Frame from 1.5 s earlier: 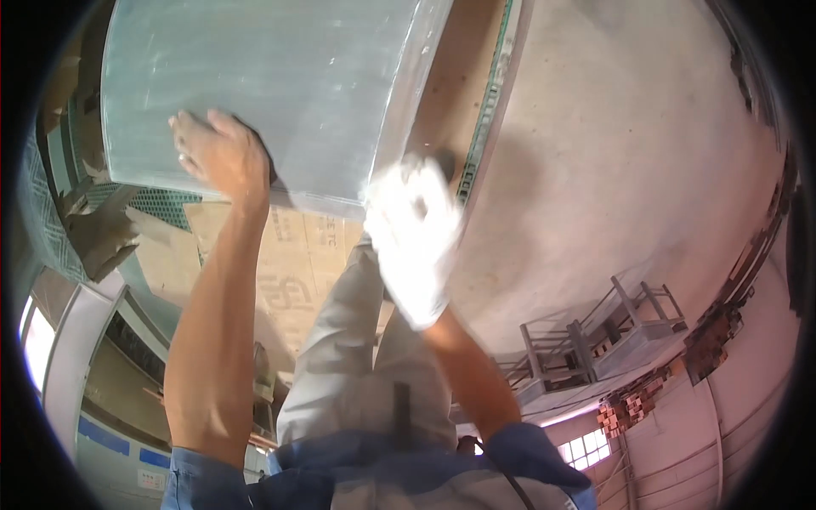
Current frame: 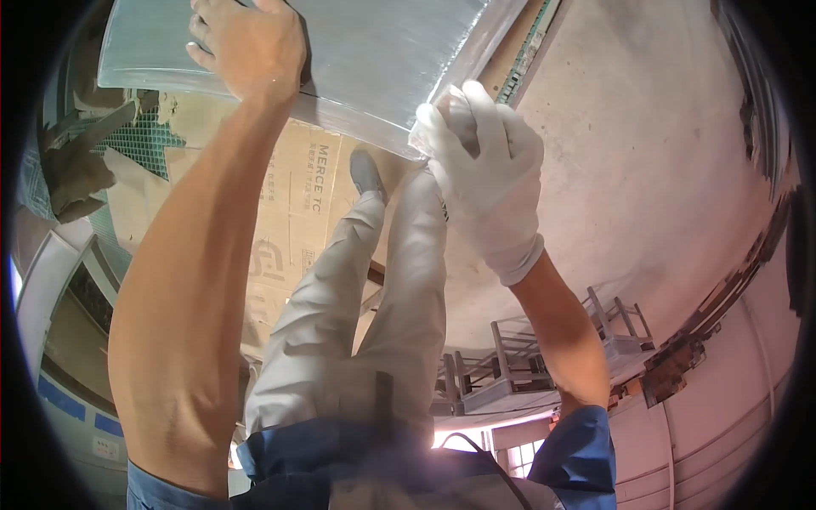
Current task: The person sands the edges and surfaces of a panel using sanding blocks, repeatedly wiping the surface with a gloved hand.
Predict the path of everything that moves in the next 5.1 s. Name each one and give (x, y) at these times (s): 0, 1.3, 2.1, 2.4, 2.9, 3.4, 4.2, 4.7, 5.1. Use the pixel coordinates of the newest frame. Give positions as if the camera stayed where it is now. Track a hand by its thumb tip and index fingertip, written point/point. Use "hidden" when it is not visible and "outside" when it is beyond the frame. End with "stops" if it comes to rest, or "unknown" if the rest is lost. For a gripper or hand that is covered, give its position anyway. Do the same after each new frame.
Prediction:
sanding block: (446, 125) (461, 108) outside (531, 1) outside outside outside outside outside
left hand: outside (247, 11)/(206, 12) (253, 20)/(213, 16) outside outside outside outside outside unknown
right hand: (455, 122)/(445, 96) (447, 81)/(459, 92) outside (512, 4)/outside outside unknown

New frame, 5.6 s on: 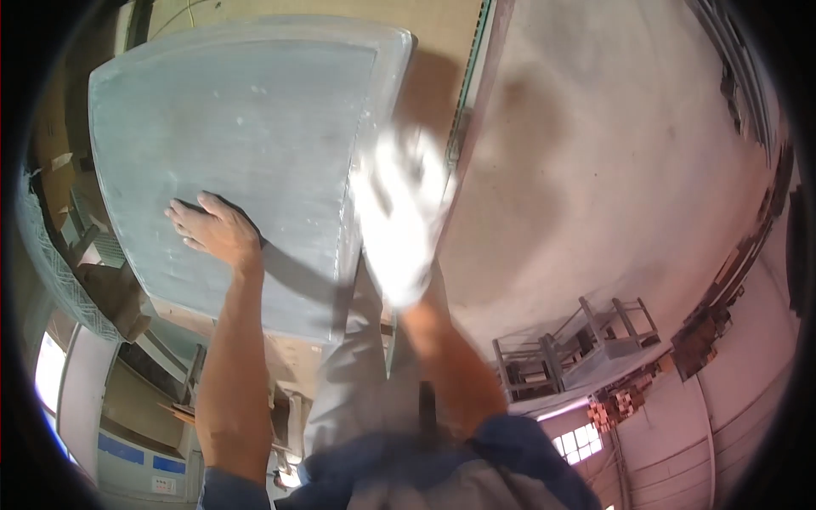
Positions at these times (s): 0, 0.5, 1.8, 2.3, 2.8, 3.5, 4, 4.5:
sanding block: (393, 163) (437, 80) (299, 37) (151, 53) (155, 80) (206, 97) (155, 95) (225, 67)
right hand: (369, 174)/(387, 141) (393, 108)/(420, 64) (305, 64)/(276, 29) (157, 65)/(142, 64) (165, 85)/(159, 84) (219, 99)/(199, 107) (184, 98)/(151, 100) (279, 68)/(229, 71)

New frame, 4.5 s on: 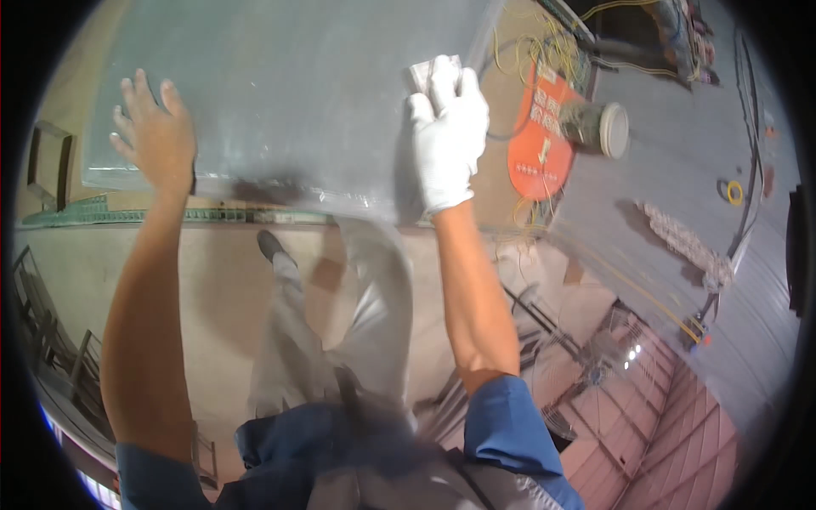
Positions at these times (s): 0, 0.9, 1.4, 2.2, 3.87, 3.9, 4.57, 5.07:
sanding block: (436, 79) (396, 109) (410, 68) (345, 159) (276, 144) (276, 146) (286, 179) (260, 170)
right hand: (413, 119)/(430, 80) (386, 113)/(395, 90) (388, 98)/(401, 70) (358, 152)/(351, 127) (292, 149)/(276, 124) (297, 126)/(278, 102) (295, 155)/(294, 132) (269, 144)/(265, 129)

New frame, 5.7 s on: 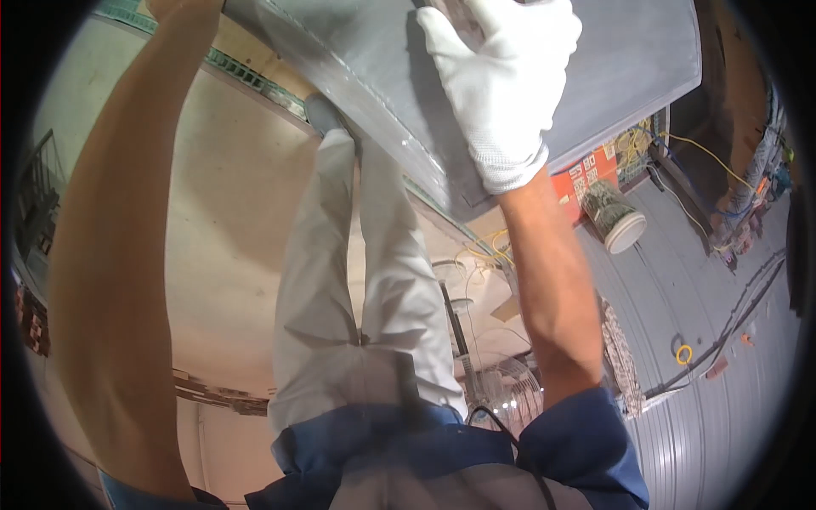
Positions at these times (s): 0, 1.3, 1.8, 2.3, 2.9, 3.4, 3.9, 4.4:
sanding block: (459, 13) (452, 164) (528, 106) (611, 88) (682, 82) (690, 90) (680, 70) (682, 106)
right hand: (404, 21)/outside (455, 174)/(454, 149) (518, 147)/(530, 92) (606, 102)/(614, 66) (670, 82)/(692, 79) (683, 88)/(698, 88) (671, 95)/(687, 62) (677, 121)/(685, 88)

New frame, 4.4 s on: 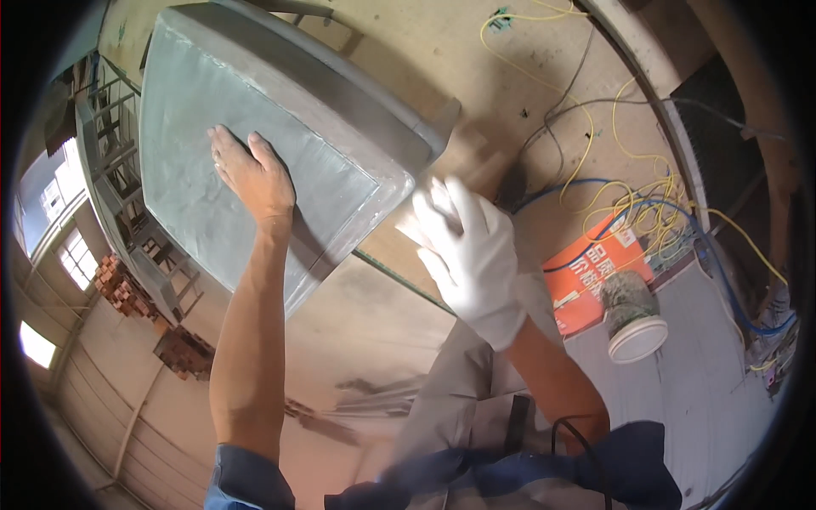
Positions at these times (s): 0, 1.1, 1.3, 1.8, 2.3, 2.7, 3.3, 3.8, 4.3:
sanding block: (427, 217) (426, 177) (406, 124) (403, 132) (446, 191) (395, 140) (367, 131) (414, 142) (432, 174)
left hand: (254, 135)/(219, 127) (317, 171)/(267, 168) (316, 170)/(264, 165) (303, 174)/(257, 169) (311, 179)/(276, 173) (310, 169)/(266, 163) (299, 173)/(253, 170) (313, 172)/(270, 165) (320, 181)/(275, 173)
right hand: (426, 241)/(420, 188) (440, 184)/(405, 168) (434, 151)/(395, 124) (429, 158)/(392, 127) (464, 215)/(418, 179) (427, 143)/(367, 140) (399, 144)/(342, 125) (432, 172)/(392, 133) (434, 195)/(396, 166)

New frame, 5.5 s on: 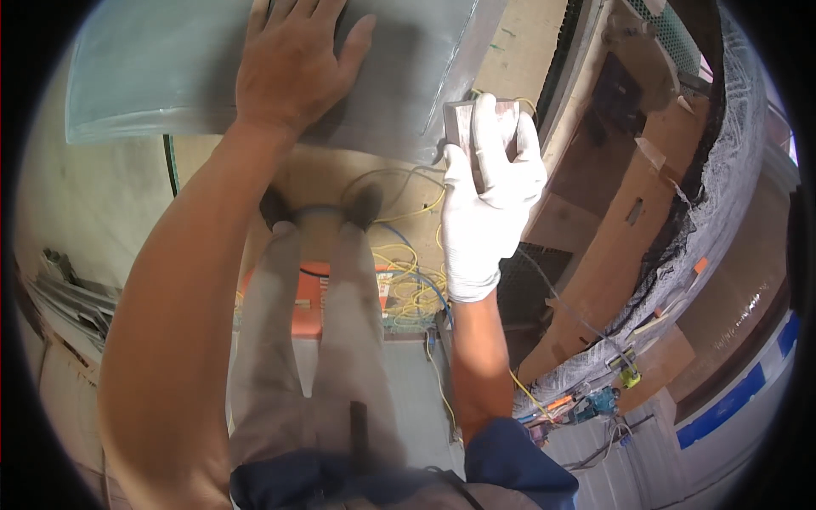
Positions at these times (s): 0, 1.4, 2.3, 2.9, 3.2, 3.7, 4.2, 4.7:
sanding block: (481, 127) (463, 151) (481, 101) (450, 121) (452, 120) (456, 178) (456, 170) (442, 167)
right hand: (449, 156)/(472, 113) (422, 169)/(465, 126) (455, 130)/(516, 76) (444, 158)/(465, 95) (445, 169)/(471, 109) (422, 191)/(449, 141) (428, 183)/(452, 143) (439, 178)/(442, 132)

